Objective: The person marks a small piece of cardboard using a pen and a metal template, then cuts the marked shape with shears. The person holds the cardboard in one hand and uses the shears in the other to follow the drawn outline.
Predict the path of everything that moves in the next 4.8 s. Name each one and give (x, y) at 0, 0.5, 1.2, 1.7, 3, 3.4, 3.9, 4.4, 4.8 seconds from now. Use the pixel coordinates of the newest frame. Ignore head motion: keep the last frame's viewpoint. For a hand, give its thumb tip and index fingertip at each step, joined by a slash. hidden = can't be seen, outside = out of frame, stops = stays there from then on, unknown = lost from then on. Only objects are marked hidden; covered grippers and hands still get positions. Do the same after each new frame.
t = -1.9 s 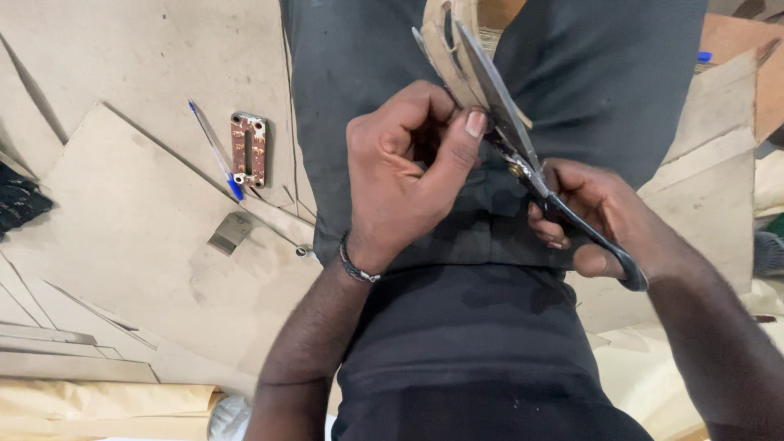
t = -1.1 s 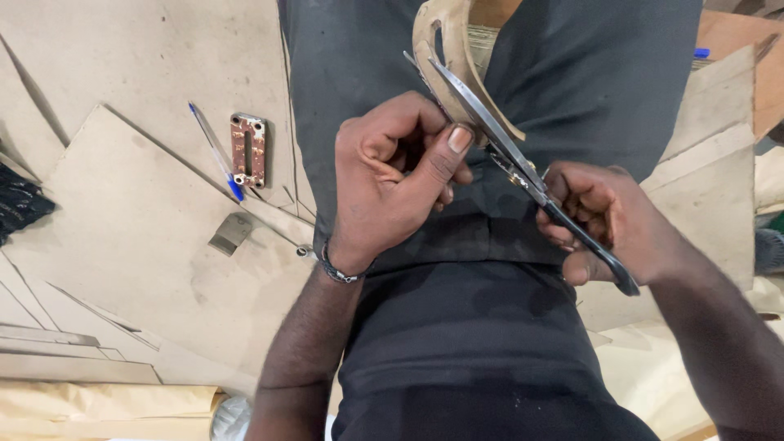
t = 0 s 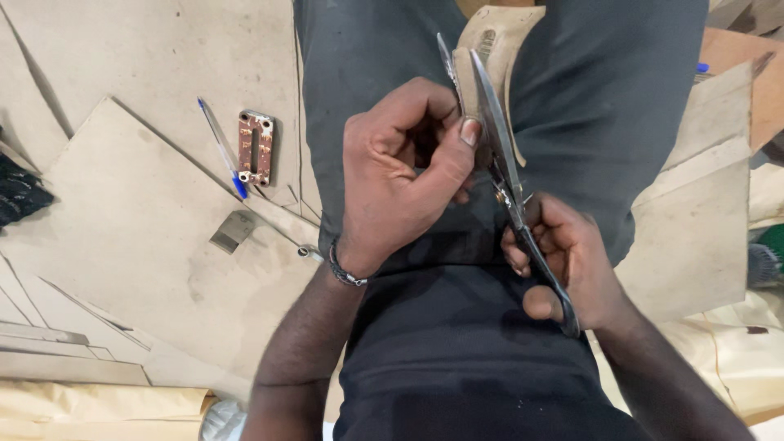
large metal shears with black handles: (510, 196) (512, 192) (523, 187) (526, 186) (553, 190) (582, 121) (571, 112) (479, 161) (506, 149)
small slotted cardboard piece: (492, 67) (495, 67) (474, 70) (476, 79) (394, 37) (271, 104) (180, 190) (301, 117) (442, 84)
thin curved cardboard offcut: hidden hidden hidden hidden (382, 94) (269, 112) (212, 142) stops
left hand: (472, 124)/(464, 141) (472, 123)/(466, 138) (472, 127)/(461, 128) (475, 135)/(465, 143) (383, 102)/(373, 120) (284, 158)/(271, 165) (170, 187)/(150, 189) (303, 131)/(285, 101) (452, 103)/(432, 79)
right hand: (544, 308)/(515, 240) (530, 303)/(519, 237) (556, 294)/(547, 240) (574, 304)/(555, 238) (634, 286)/(554, 219) (631, 213)/(564, 166) (601, 210)/(560, 159) (512, 277)/(498, 197) (544, 295)/(512, 203)

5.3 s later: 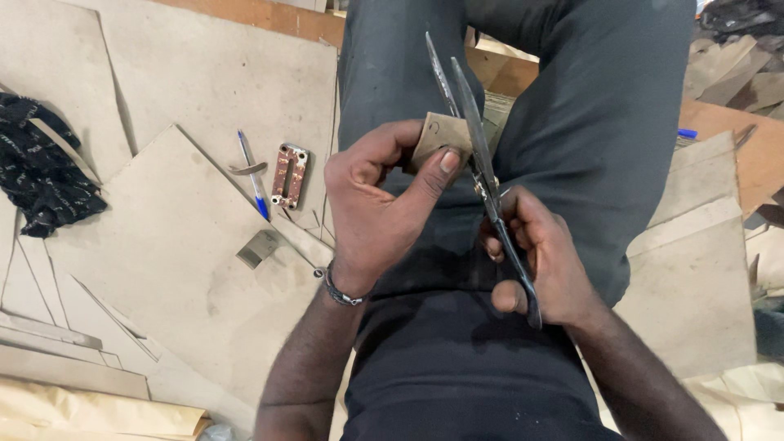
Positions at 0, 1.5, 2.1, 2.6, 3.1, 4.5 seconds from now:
large metal shears with black handles: (486, 190) (542, 153) (603, 83) (612, 97) (515, 188) (508, 190)
small slotted cardboard piece: (443, 140) (473, 150) (486, 171) (484, 128) (456, 112) (459, 111)
left hand: (453, 153)/(444, 131) (482, 156)/(474, 134) (488, 184)/(474, 127) (493, 163)/(496, 152) (465, 139)/(468, 129) (482, 149)/(480, 141)
right hand: (508, 304)/(495, 230) (500, 238)/(524, 216) (524, 182)/(548, 167) (532, 188)/(548, 173) (518, 300)/(514, 234) (499, 297)/(508, 233)

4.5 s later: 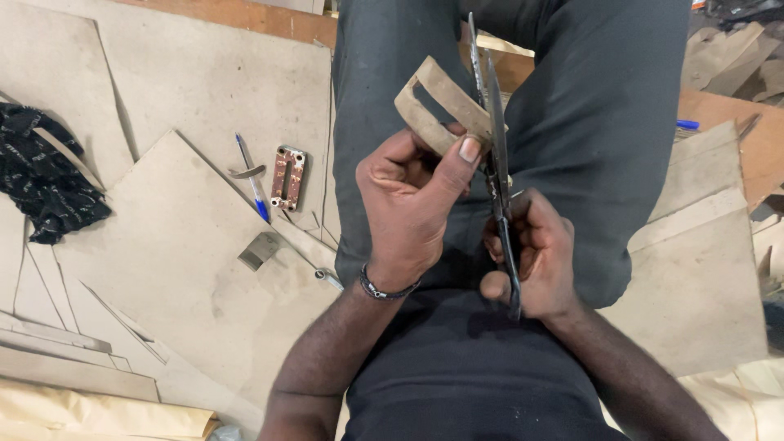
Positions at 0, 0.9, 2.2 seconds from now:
large metal shears with black handles: (499, 186) (559, 143) (617, 101)
small slotted cardboard piece: (445, 108) (443, 101) (499, 170)
left hand: (468, 146)/(467, 138) (454, 136)/(463, 129) (495, 199)/(489, 167)
right hand: (490, 295)/(501, 229) (524, 248)/(531, 210) (520, 187)/(554, 173)

